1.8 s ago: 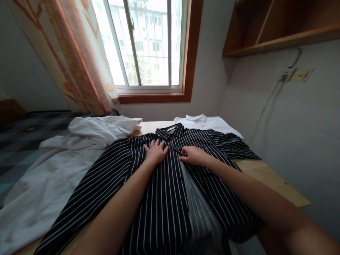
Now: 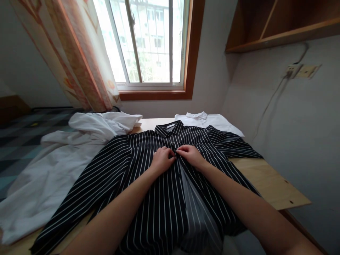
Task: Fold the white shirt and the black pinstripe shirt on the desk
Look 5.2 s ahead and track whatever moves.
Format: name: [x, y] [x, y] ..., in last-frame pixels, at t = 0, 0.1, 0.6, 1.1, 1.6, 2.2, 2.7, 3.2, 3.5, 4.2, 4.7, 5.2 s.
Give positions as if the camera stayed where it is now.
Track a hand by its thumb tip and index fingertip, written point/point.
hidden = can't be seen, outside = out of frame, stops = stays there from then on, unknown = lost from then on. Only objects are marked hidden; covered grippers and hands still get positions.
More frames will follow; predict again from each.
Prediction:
left hand: [175, 157]/[173, 157] [175, 158]/[173, 157] [175, 156]/[173, 159] [174, 155]/[172, 158] [172, 153]/[172, 158] [172, 153]/[172, 158] [173, 152]/[172, 158] [173, 153]/[172, 158] [174, 154]/[172, 158] [170, 151]/[171, 152] [172, 156]/[173, 154] [173, 154]/[170, 144]
right hand: [177, 151]/[176, 153] [176, 153]/[175, 155] [178, 155]/[176, 156] [177, 156]/[176, 156] [176, 157]/[175, 157] [177, 158]/[175, 156] [175, 153]/[177, 158] [175, 153]/[176, 156] [175, 152]/[177, 157] [176, 154]/[176, 157] [179, 153]/[177, 156] [178, 155]/[179, 146]

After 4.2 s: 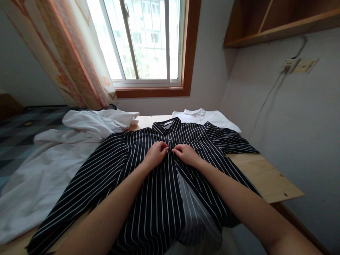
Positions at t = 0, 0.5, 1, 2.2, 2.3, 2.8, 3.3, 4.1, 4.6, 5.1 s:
black pinstripe shirt: [169, 173] [169, 173] [170, 174] [168, 173] [169, 173] [168, 173] [170, 173] [171, 167] [172, 164] [173, 167]
left hand: [167, 148]/[168, 149] [170, 153]/[170, 151] [170, 151]/[167, 141] [169, 143]/[168, 136] [170, 141]/[168, 138] [170, 141]/[169, 135] [144, 133]/[141, 130] [141, 121]/[141, 117] [152, 123]/[149, 115] [172, 137]/[174, 137]
right hand: [173, 151]/[173, 154] [176, 150]/[174, 153] [175, 152]/[176, 143] [171, 158]/[169, 150] [170, 158]/[169, 150] [170, 157]/[168, 150] [198, 127]/[196, 124] [197, 115]/[195, 112] [194, 115]/[193, 110] [179, 138]/[178, 136]

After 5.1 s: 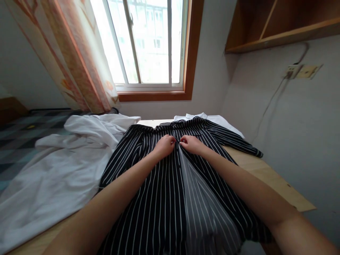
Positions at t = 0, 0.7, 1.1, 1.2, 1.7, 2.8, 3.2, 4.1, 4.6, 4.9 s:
left hand: [174, 143]/[176, 143] [178, 152]/[178, 150] [177, 152]/[177, 151] [177, 152]/[176, 151] [176, 149]/[175, 152] stops
right hand: [181, 143]/[180, 142] [184, 147]/[182, 145] [181, 150]/[180, 150] [181, 150]/[179, 151] [182, 149]/[179, 149] [180, 149]/[178, 150] [178, 151]/[178, 150] [178, 150]/[177, 151] [177, 148]/[177, 151] [179, 146]/[178, 150]

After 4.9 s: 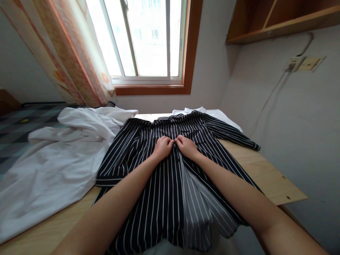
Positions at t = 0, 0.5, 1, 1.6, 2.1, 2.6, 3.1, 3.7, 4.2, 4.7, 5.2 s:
black pinstripe shirt: [172, 167] [172, 167] [171, 167] [171, 168] [171, 167] [170, 167] [170, 163] [169, 161] stops
left hand: [173, 140]/[173, 145] [174, 143]/[173, 145] [173, 142]/[177, 142] [170, 144]/[172, 140] [169, 140]/[172, 137] [168, 152]/[169, 146] [167, 144]/[167, 139] [163, 140]/[167, 136] [170, 143]/[169, 144] [170, 144]/[168, 145] [170, 144]/[168, 147]
right hand: [176, 140]/[176, 143] [176, 140]/[177, 145] [180, 139]/[178, 142] [177, 146]/[176, 140] [177, 142]/[176, 137] [183, 147]/[178, 146] [182, 146]/[176, 143] [182, 138]/[177, 138] [178, 144]/[178, 144] [174, 141]/[174, 141] [173, 144]/[172, 143]

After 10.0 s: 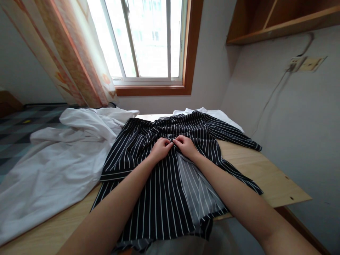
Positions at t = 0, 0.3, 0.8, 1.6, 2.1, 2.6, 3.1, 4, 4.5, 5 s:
left hand: [172, 143]/[171, 146] [172, 144]/[171, 147] [170, 142]/[170, 145] [174, 160]/[174, 150] [173, 153]/[171, 144] [171, 155]/[172, 154] [174, 158]/[173, 157] [176, 158]/[173, 159] [175, 154]/[170, 157] [176, 155]/[171, 157]
right hand: [173, 140]/[175, 144] [173, 141]/[175, 145] [175, 141]/[174, 145] [186, 154]/[185, 157] [182, 149]/[181, 150] [180, 153]/[180, 155] [177, 157]/[177, 154] [178, 152]/[177, 154] [177, 150]/[176, 152] [177, 149]/[176, 150]

